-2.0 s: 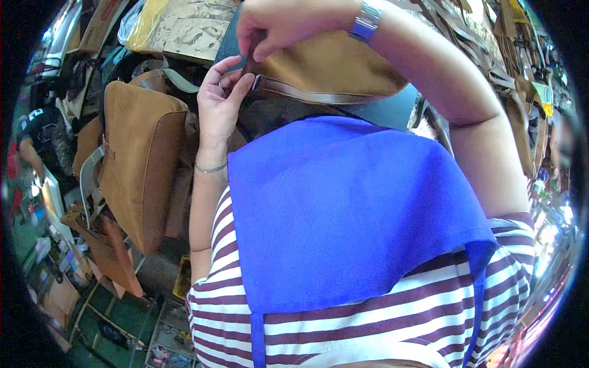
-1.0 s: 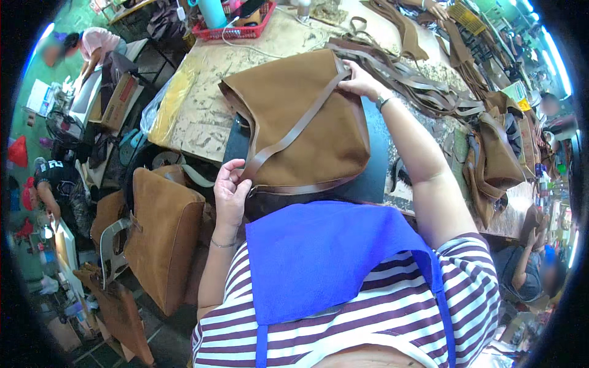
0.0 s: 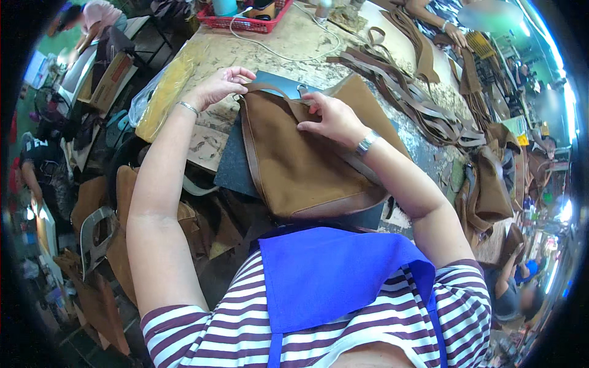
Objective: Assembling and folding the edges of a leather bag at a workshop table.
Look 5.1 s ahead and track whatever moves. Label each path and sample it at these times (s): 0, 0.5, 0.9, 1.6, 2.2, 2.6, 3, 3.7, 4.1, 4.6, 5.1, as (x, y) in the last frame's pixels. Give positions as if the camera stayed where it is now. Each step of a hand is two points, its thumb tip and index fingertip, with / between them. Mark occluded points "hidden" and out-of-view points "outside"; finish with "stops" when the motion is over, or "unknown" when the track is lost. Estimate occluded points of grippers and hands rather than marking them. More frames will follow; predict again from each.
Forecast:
brown leather bag: (308, 156) (320, 151) (316, 151) (311, 155) (309, 155) (310, 155) stops
long brown leather trim strip: (299, 109) (309, 94) (267, 85) (265, 87) (264, 91) (264, 93) (268, 89) (268, 91) (270, 93) (280, 92) (279, 94)
left hand: (244, 90)/(253, 79) (246, 93)/(256, 82) (248, 93)/(257, 80) (249, 92)/(256, 84) (249, 92)/(254, 83) (254, 93)/(256, 83) (252, 93)/(256, 77) (251, 91)/(255, 77) (259, 94)/(265, 76) stops
right hand: (305, 122)/(307, 98) (310, 78)/(311, 75) (265, 86)/(275, 85) (266, 88)/(270, 88) (269, 97)/(272, 96) (266, 95)/(270, 96) (271, 90)/(275, 89) (274, 95)/(277, 95) (273, 97)/(276, 97) (286, 93)/(290, 91) (286, 98)/(288, 96)

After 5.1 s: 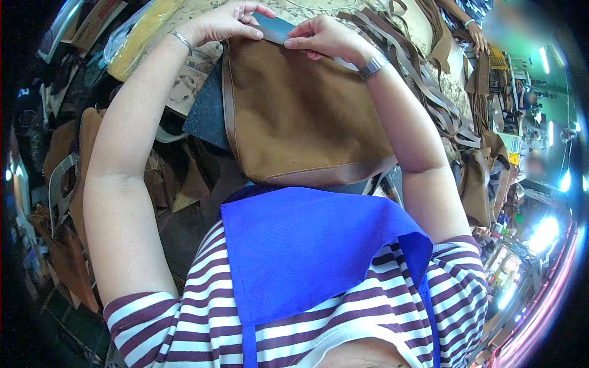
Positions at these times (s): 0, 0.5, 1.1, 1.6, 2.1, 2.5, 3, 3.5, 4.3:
long brown leather trim strip: (278, 38) (280, 40) (285, 38) (287, 39) (285, 41) (291, 44) (293, 43) (293, 43) (304, 45)
left hand: (259, 37)/(271, 18) (265, 38)/(270, 17) (279, 39)/(288, 22) (271, 39)/(281, 19) (273, 36)/(280, 18) (287, 44)/(298, 25) (282, 42)/(292, 23) (284, 43)/(292, 24) (294, 48)/(299, 27)
right hand: (286, 44)/(288, 42) (285, 45)/(289, 46) (285, 44)/(287, 44) (297, 44)/(300, 41) (295, 49)/(296, 46) (296, 49)/(297, 47) (314, 47)/(316, 42) (311, 50)/(311, 44) (327, 48)/(322, 39)

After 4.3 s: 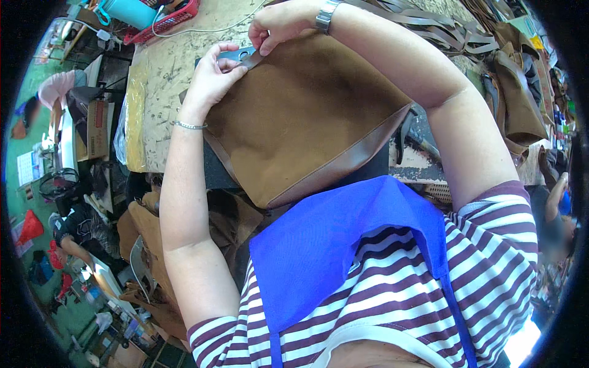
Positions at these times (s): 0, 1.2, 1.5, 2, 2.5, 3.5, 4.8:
brown leather bag: (299, 115) (298, 120) (297, 115) (282, 117) (295, 122) (295, 126) (292, 121)
long brown leather trim strip: (253, 60) (262, 53) (266, 55) (266, 55) (302, 61) (293, 51) (294, 51)
left hand: (245, 69)/(238, 48) (248, 69)/(231, 40) (242, 188)/(213, 171) (194, 124)/(189, 97) (284, 63)/(296, 43) (283, 59)/(289, 37) (283, 61)/(290, 41)
right hand: (267, 52)/(260, 46) (272, 55)/(261, 35) (379, 68)/(375, 52) (365, 165)/(366, 105) (314, 68)/(316, 52) (300, 47)/(303, 44) (304, 49)/(309, 43)

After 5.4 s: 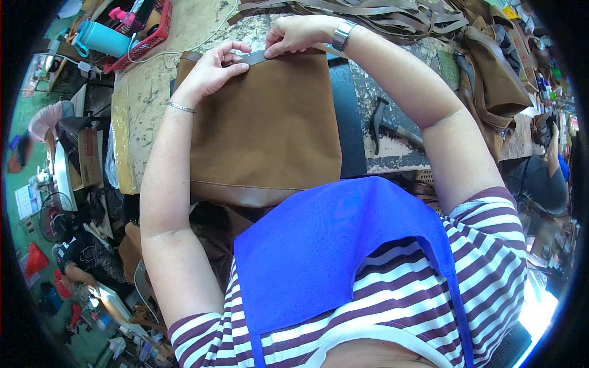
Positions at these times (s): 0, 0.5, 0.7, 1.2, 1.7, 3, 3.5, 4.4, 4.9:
brown leather bag: (265, 124) (263, 125) (264, 125) (266, 124) (267, 123) (275, 119) (275, 121) (265, 134) (249, 145)
long brown leather trim strip: (257, 57) (257, 56) (256, 56) (264, 53) (273, 51) (286, 44) (286, 47) (231, 65) (227, 102)
left hand: (247, 68)/(250, 51) (246, 66)/(248, 50) (246, 65)/(247, 49) (264, 60)/(267, 39) (259, 64)/(261, 43) (279, 52)/(276, 35) (278, 52)/(275, 38) (232, 91)/(219, 68) (236, 131)/(228, 110)
right hand: (265, 57)/(273, 55) (270, 54)/(280, 53) (270, 53)/(281, 52) (265, 58)/(276, 52) (286, 42)/(288, 35) (306, 36)/(303, 30) (305, 42)/(312, 43) (273, 100)/(277, 74) (232, 95)/(232, 66)

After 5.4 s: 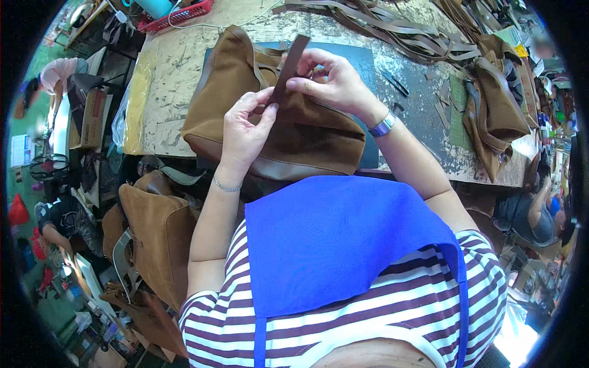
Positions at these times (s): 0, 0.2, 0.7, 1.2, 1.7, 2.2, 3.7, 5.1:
long brown leather trim strip: (287, 74) (296, 93) (285, 70) (283, 65) (280, 66) (277, 66) (275, 72) (289, 78)
small thread snips: (394, 82) (394, 82) (394, 82) (394, 82) (394, 82) (394, 82) (394, 82) (316, 101)
left hand: (276, 106)/(276, 87) (275, 105)/(277, 87) (278, 100)/(280, 87) (276, 91)/(280, 87) (272, 92)/(274, 84) (275, 92)/(272, 84) (272, 82)/(274, 82) (285, 93)/(287, 95)
right hand: (291, 86)/(292, 67) (303, 96)/(303, 86) (291, 73)/(297, 68) (289, 72)/(296, 71) (285, 69)/(290, 69) (282, 72)/(288, 72) (276, 65)/(282, 60) (317, 87)/(310, 103)

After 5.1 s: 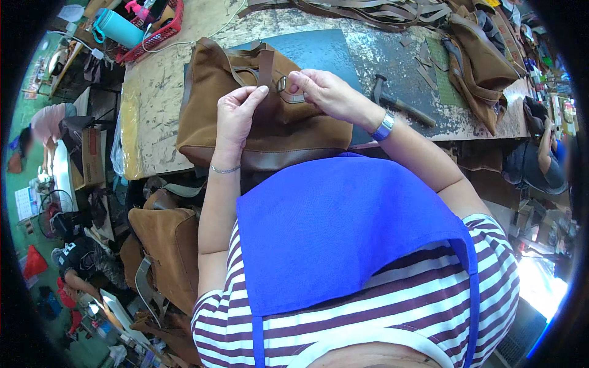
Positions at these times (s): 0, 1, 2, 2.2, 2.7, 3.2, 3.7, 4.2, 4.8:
long brown leather trim strip: (265, 74) (267, 71) (288, 82) (288, 82) (291, 80) (296, 82) (289, 89) (268, 73) (265, 75)
small thread snips: (296, 89) (291, 85) (291, 89) (293, 87) (295, 84) (299, 86) (330, 71) (365, 67) (394, 66)
left hand: (265, 88)/(267, 90) (265, 84)/(269, 85) (285, 90)/(286, 92) (285, 88)/(287, 91) (289, 88)/(290, 90) (293, 91)/(290, 93) (289, 89)/(287, 91) (278, 80)/(275, 74) (265, 80)/(268, 80)
right hand: (292, 74)/(291, 92) (294, 84)/(292, 99) (297, 90)/(306, 94) (297, 90)/(306, 94) (302, 87)/(306, 93) (307, 87)/(311, 98) (325, 70)/(320, 84) (343, 63)/(344, 48) (349, 70)/(351, 65)

